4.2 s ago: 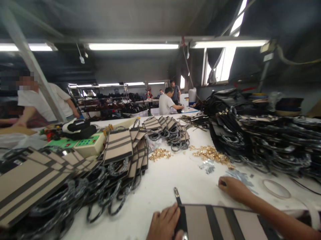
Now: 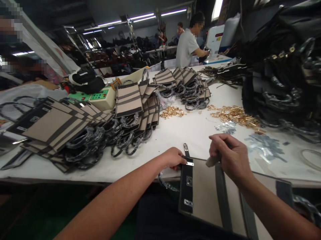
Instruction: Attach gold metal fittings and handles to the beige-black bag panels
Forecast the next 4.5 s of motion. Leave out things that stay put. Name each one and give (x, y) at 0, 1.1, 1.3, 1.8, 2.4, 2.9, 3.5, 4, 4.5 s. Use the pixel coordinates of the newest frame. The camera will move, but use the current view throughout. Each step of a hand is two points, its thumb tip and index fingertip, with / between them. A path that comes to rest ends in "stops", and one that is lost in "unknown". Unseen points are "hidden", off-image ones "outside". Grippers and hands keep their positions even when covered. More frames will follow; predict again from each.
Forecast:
beige-black bag panel with handles: (233, 200) (232, 198) (231, 198) (230, 200) (228, 194) (227, 196) (232, 196) (238, 205) outside
dark-handled hand tool: (214, 159) (191, 151) (194, 149) (190, 156) (195, 153) (195, 153) (197, 154) (207, 219) hidden
left hand: (186, 164)/(185, 164) (188, 163)/(183, 164) (187, 164)/(182, 165) (188, 164)/(182, 165) (186, 161)/(184, 164) (187, 160)/(185, 164) (187, 160)/(185, 163) (188, 164)/(184, 167) (166, 165)/(174, 160)
right hand: (210, 141)/(208, 145) (181, 149)/(188, 160) (182, 145)/(189, 158) (179, 152)/(188, 163) (184, 149)/(191, 159) (189, 146)/(195, 156) (188, 147)/(194, 157) (207, 223)/(197, 201) outside/(313, 224)

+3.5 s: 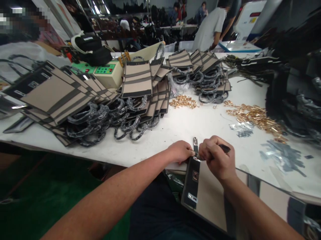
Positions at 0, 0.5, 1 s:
beige-black bag panel with handles: (241, 199) (247, 209) hidden
dark-handled hand tool: (216, 151) (209, 216) hidden
left hand: (194, 153)/(191, 156) (196, 158)/(191, 160) (196, 166)/(193, 155)
right hand: (206, 142)/(210, 153) (209, 218)/(201, 196) unknown

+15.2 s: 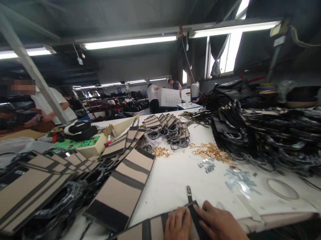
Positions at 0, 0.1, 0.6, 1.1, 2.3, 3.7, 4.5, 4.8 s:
beige-black bag panel with handles: (163, 230) outside outside outside outside outside outside outside
dark-handled hand tool: hidden hidden hidden hidden (235, 178) (196, 202) (212, 163) (211, 162)
left hand: (194, 232)/(192, 208) (195, 234)/(190, 206) (201, 237)/(194, 210) (200, 236)/(194, 209) (197, 235)/(192, 208) (193, 211)/(193, 211) stops
right hand: (204, 218)/(192, 206) (206, 219)/(194, 206) (206, 221)/(197, 205) (207, 227)/(201, 207) (232, 182)/(232, 184) (197, 205)/(193, 199) (208, 166)/(209, 165) (209, 167)/(209, 166)

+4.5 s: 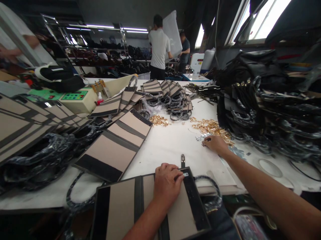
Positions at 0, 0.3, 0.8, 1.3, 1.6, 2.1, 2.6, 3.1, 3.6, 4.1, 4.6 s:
dark-handled hand tool: (209, 139) (208, 138) (215, 146) (215, 147) (216, 147) (199, 187) (193, 189) (194, 189) (198, 196) (199, 197) (201, 197)
square metal washer plate: hidden hidden hidden hidden (210, 151) (192, 196) stops
right hand: (204, 142)/(204, 141) (204, 143)/(204, 142) (203, 145)/(202, 144) (210, 151)/(210, 150) (214, 152)/(211, 149) (197, 194)/(190, 194) (193, 193)/(191, 198) (193, 193)/(191, 198) (197, 202)/(189, 195) (196, 201)/(189, 196) (195, 200)/(190, 189)

